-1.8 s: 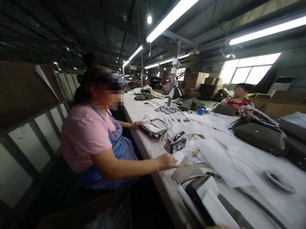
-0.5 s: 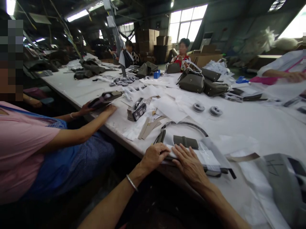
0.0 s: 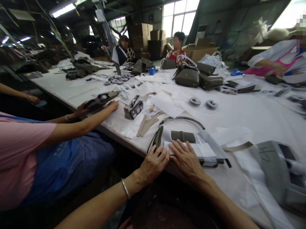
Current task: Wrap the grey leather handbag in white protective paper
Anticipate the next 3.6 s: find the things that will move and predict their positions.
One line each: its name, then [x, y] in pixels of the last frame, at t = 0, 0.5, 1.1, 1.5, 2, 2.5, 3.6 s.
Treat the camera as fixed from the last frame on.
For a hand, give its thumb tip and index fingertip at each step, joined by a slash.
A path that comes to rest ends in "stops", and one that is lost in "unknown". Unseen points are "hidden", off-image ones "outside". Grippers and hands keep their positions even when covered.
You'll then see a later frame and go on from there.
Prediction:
left hand: [166, 160]/[170, 153] [166, 153]/[170, 148] [164, 156]/[169, 151] [167, 152]/[171, 147] [162, 152]/[167, 146] [161, 153]/[168, 149] [161, 155]/[168, 149]
right hand: [172, 155]/[169, 145] [172, 158]/[171, 143] [175, 154]/[171, 145] [172, 156]/[172, 142] [166, 150]/[166, 148] [237, 151]/[232, 147] [250, 162]/[244, 162]

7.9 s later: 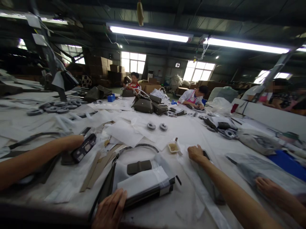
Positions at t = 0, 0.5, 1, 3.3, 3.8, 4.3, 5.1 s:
grey leather handbag with white paper wrap: [142, 181] [142, 181] [142, 183] [137, 166] [120, 154] [143, 179] [143, 182]
narrow white paper strip: [195, 164] [183, 184] [130, 212] [94, 213] [95, 203] [119, 193] [120, 206]
left hand: [117, 208]/[126, 195] [120, 208]/[128, 195] [121, 209]/[127, 194] [92, 206]/[89, 191] [87, 200]/[79, 188] [112, 205]/[119, 191] [119, 206]/[124, 191]
right hand: [187, 155]/[189, 154] [177, 180]/[168, 151] [127, 170]/[128, 156] unknown

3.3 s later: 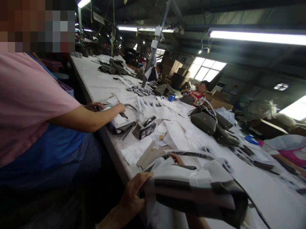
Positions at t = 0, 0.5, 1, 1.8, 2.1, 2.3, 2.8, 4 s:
grey leather handbag with white paper wrap: [191, 190] [172, 158] [190, 209] [188, 212] [189, 215] [189, 218] [189, 212] outside
narrow white paper strip: [150, 198] [147, 185] [169, 201] [166, 214] [171, 208] [169, 211] [169, 200] [176, 211]
left hand: [148, 189]/[152, 176] [145, 178]/[145, 164] [163, 208]/[173, 202] [165, 214]/[174, 206] [166, 220]/[175, 208] [161, 219]/[174, 214] [160, 220]/[172, 227] [172, 223]/[178, 217]

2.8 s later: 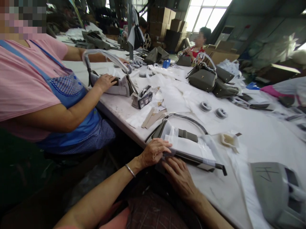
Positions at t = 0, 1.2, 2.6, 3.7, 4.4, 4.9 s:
grey leather handbag with white paper wrap: [185, 146] [191, 157] [192, 158] [191, 156] stops
narrow white paper strip: [169, 141] [174, 146] stops
left hand: [163, 152]/[171, 153] [172, 152]/[176, 148] [177, 162]/[180, 155] [173, 158]/[181, 152] stops
right hand: [168, 173]/[163, 166] [176, 160]/[172, 161] [178, 148]/[178, 151] outside outside outside

